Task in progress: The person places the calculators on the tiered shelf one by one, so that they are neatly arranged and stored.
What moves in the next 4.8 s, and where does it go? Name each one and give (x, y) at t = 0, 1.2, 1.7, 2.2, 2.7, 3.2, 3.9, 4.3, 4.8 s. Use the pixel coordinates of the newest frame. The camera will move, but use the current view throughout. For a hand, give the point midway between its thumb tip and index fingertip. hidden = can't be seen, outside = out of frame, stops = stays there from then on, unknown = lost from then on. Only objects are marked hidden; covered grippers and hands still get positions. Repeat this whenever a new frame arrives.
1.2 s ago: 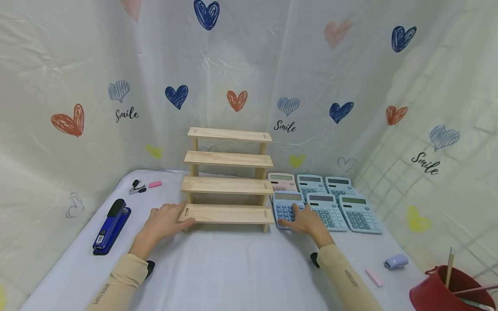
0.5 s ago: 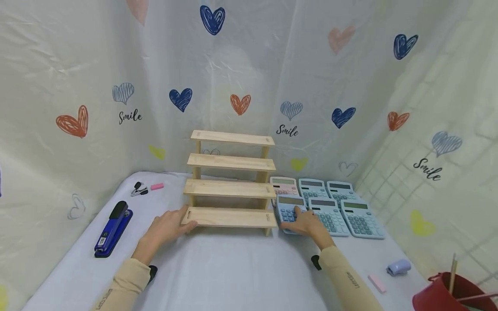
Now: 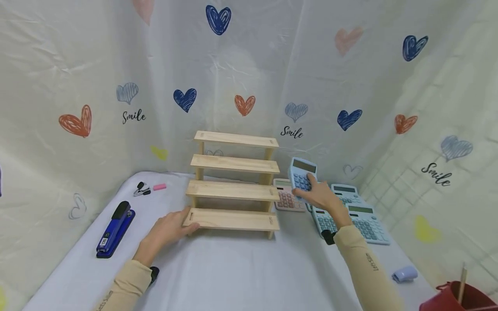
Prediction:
blue calculator with blue keys: (303, 176) (254, 134) (227, 133) (221, 132) stops
light teal calculator: (325, 223) (325, 223) (325, 223) (325, 223) (325, 223) (325, 223) (329, 218) (324, 219) (315, 190)
right hand: (308, 182) (257, 140) (230, 139) (225, 138) unknown

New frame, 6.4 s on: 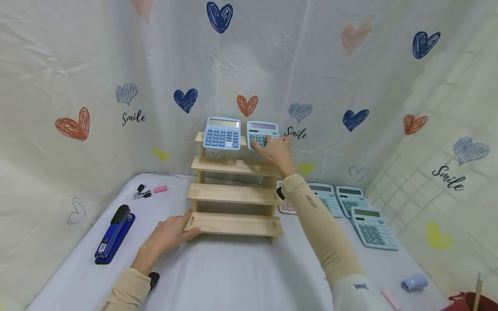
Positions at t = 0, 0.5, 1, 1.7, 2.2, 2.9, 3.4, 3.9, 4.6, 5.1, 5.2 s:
light teal calculator: (373, 228) (373, 228) (373, 228) (373, 228) (372, 225) (371, 225) (368, 227) (352, 218) (308, 184) (268, 173) (263, 172)
right hand: (266, 138) (262, 137) (279, 143) (324, 181) (360, 215) (370, 226) (368, 228) (354, 221) (313, 194) (274, 180) (269, 179)

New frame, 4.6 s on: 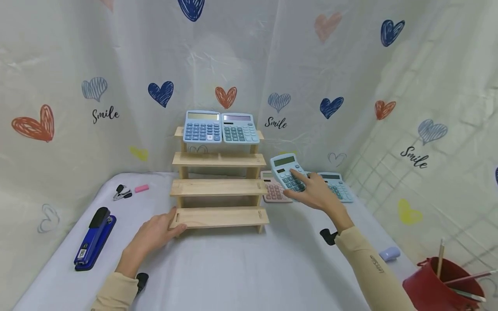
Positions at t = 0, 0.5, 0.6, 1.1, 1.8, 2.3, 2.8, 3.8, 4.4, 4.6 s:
light teal calculator: (290, 173) (251, 164) (246, 163) (230, 160) (204, 158) stops
right hand: (296, 182) (257, 171) (252, 170) (231, 163) (208, 163) (211, 162) (253, 169) (277, 191) (276, 193) (280, 195)

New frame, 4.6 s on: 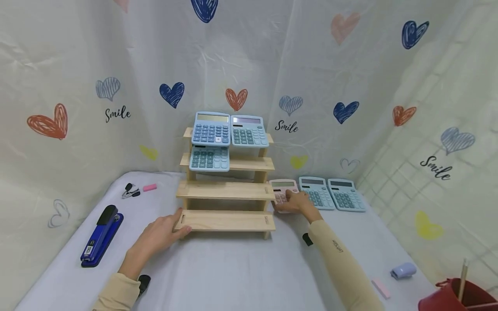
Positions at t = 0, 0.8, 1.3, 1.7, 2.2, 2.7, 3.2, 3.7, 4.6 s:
pink calculator: (286, 194) (296, 178) (281, 175) (265, 173) (251, 166) (247, 160) stops
right hand: (288, 201) (301, 186) (288, 183) (273, 182) (258, 172) (248, 161) (246, 159) (260, 160) (316, 194)

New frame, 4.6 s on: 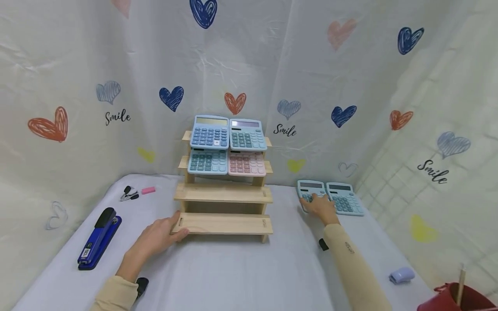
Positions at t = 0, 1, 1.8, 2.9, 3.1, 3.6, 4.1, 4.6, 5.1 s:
light teal calculator: (313, 195) (310, 200) (296, 196) (247, 201) (240, 198) (228, 195) (212, 192) (204, 190) (206, 191)
right hand: (314, 197) (312, 207) (302, 205) (255, 212) (246, 207) (232, 204) (219, 200) (210, 197) (237, 204)

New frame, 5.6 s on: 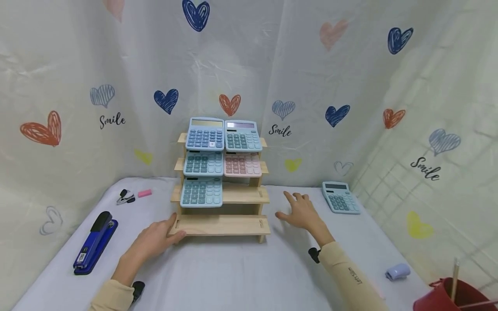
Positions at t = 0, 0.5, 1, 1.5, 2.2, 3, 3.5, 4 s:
light teal calculator: (340, 198) (339, 196) (339, 196) (337, 197) (322, 203) (293, 195) (264, 209) (246, 199)
right hand: (287, 204) (332, 204) (341, 202) (338, 204) (327, 209) (301, 206) (274, 221) (254, 210)

